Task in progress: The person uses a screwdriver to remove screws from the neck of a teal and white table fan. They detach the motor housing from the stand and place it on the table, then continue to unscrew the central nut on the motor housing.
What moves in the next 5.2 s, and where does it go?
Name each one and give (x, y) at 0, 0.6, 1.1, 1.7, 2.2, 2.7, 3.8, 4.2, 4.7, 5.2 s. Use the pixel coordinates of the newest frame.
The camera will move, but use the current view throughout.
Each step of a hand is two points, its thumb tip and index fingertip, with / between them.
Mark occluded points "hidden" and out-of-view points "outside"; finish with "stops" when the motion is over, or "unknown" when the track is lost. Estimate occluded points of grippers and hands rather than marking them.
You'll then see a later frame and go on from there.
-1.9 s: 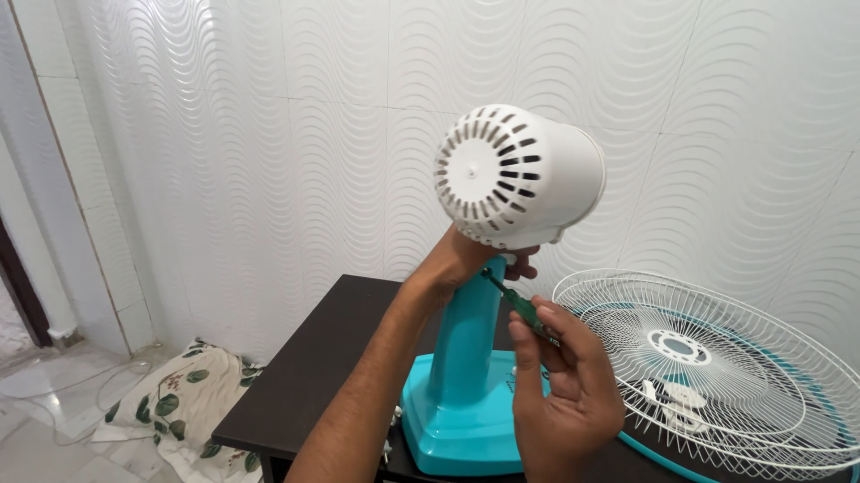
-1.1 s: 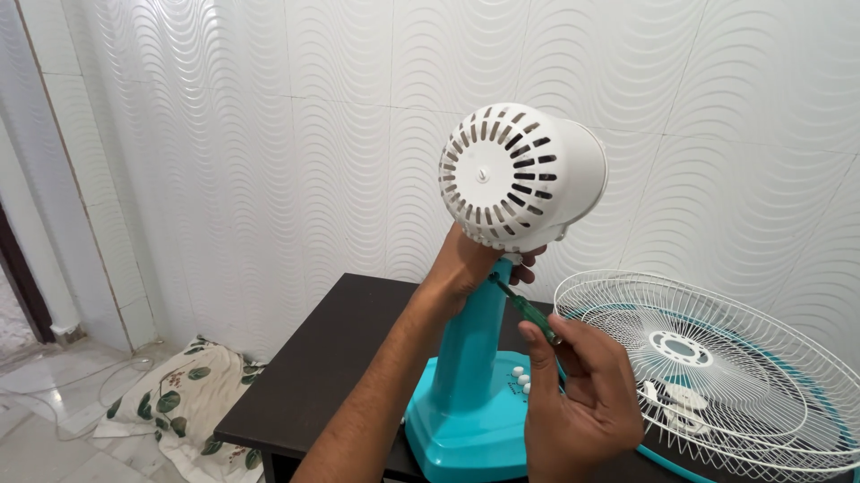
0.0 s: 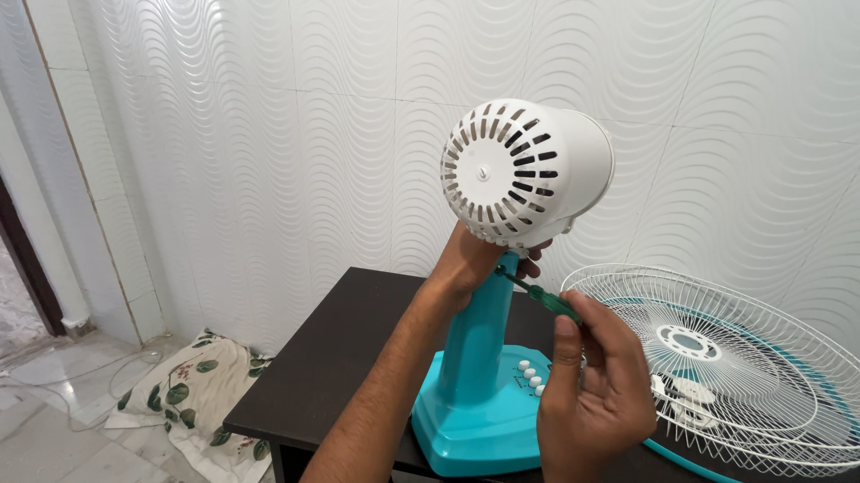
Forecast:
white fan motor housing: (527, 170) (525, 173) (525, 171) (526, 172) (526, 173) (525, 174) (527, 176) (524, 176) (520, 179) (503, 177)

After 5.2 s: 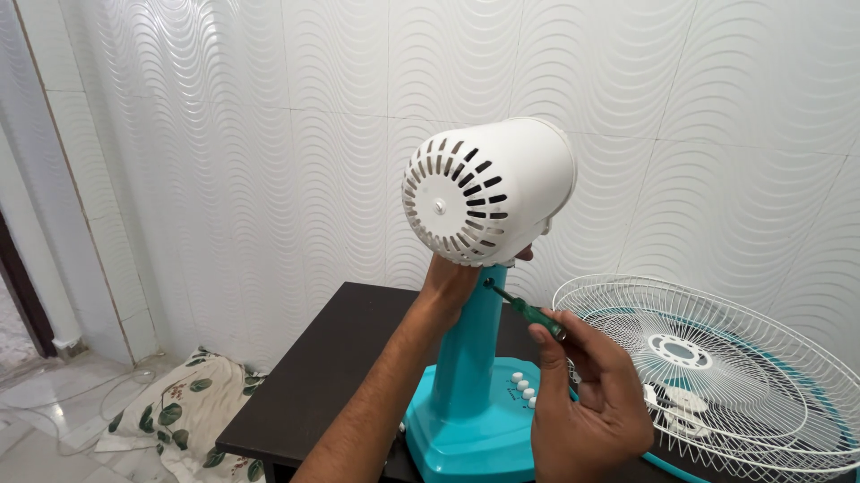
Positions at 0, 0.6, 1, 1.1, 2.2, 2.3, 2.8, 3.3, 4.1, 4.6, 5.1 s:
white fan motor housing: (490, 190) (488, 190) (487, 190) (487, 191) (434, 214) (435, 214) (426, 222) (420, 225) (416, 228) stops
left hand: (502, 225)/(519, 232) (501, 229)/(519, 232) (496, 232)/(518, 233) (499, 230)/(518, 235) (491, 258)/(508, 235) (491, 262)/(508, 236) (491, 251)/(506, 231) (489, 255)/(505, 228) (486, 255)/(505, 227) (487, 261)/(510, 232) (487, 262)/(510, 228)

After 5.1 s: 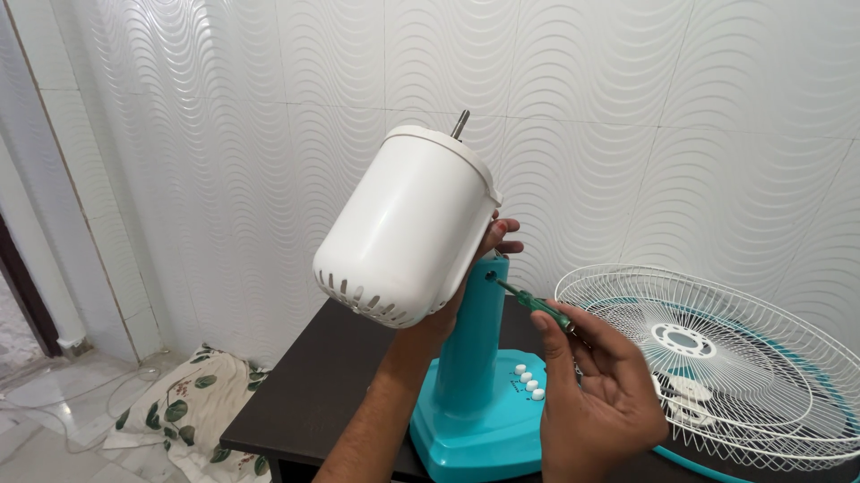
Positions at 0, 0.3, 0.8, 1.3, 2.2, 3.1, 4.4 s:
white fan motor housing: (407, 225) (407, 227) (404, 229) (400, 230) (412, 211) (458, 188) (475, 182)
left hand: (483, 255)/(506, 221) (482, 255)/(508, 221) (496, 251)/(502, 221) (484, 269)/(486, 212) (486, 259)/(505, 232) (513, 241)/(517, 228) (522, 232)/(525, 232)
right hand: (549, 322)/(575, 308) (547, 323)/(564, 308) (541, 323)/(551, 304) (539, 326)/(549, 304) (539, 326)/(546, 305) (540, 329)/(559, 314) (533, 330)/(554, 311)

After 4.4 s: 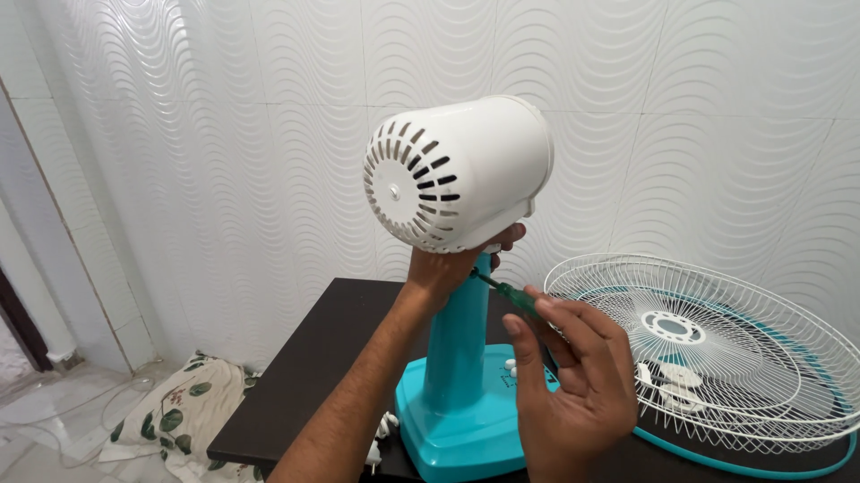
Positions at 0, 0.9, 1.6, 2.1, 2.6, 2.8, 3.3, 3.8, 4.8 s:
right hand: (522, 322)/(541, 302) (530, 323)/(550, 301) (538, 318)/(567, 295) (540, 316)/(574, 292) (533, 320)/(555, 303) (530, 322)/(545, 300) (539, 320)/(557, 297) (535, 321)/(551, 298) (527, 321)/(547, 301)

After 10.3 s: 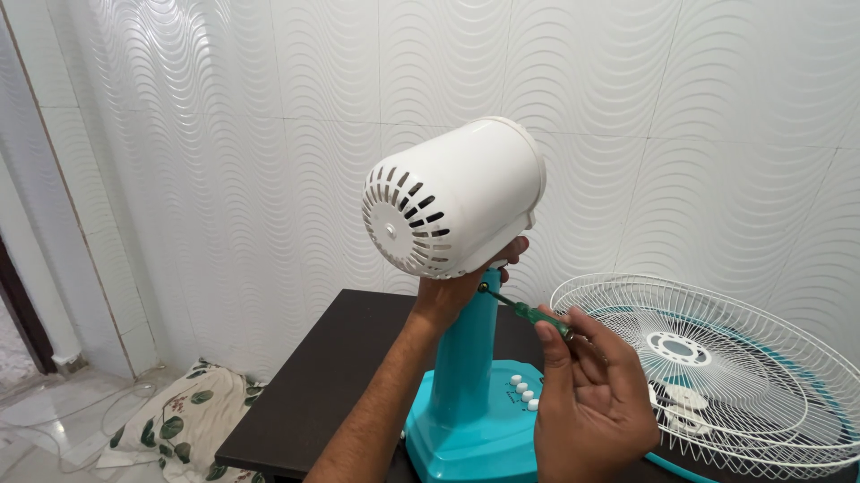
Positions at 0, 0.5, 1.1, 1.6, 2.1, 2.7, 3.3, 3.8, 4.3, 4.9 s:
green screwdriver: (529, 313) (528, 313) (528, 315) (528, 315) (530, 313) (534, 307) (528, 309) (537, 279) (537, 258) (547, 251)
left hand: (503, 244)/(514, 236) (504, 245)/(511, 237) (502, 242)/(513, 235) (502, 242)/(513, 233) (502, 244)/(513, 234) (498, 245)/(509, 233) (502, 243)/(511, 235) (503, 246)/(515, 238) (502, 247)/(501, 242) (500, 245)/(496, 238)
right hand: (549, 331)/(569, 312) (545, 330)/(568, 309) (540, 329)/(570, 307) (534, 331)/(554, 308) (538, 330)/(557, 303) (545, 325)/(564, 310) (541, 324)/(562, 310) (556, 269)/(568, 252) (561, 243)/(544, 228) (559, 240)/(543, 227)

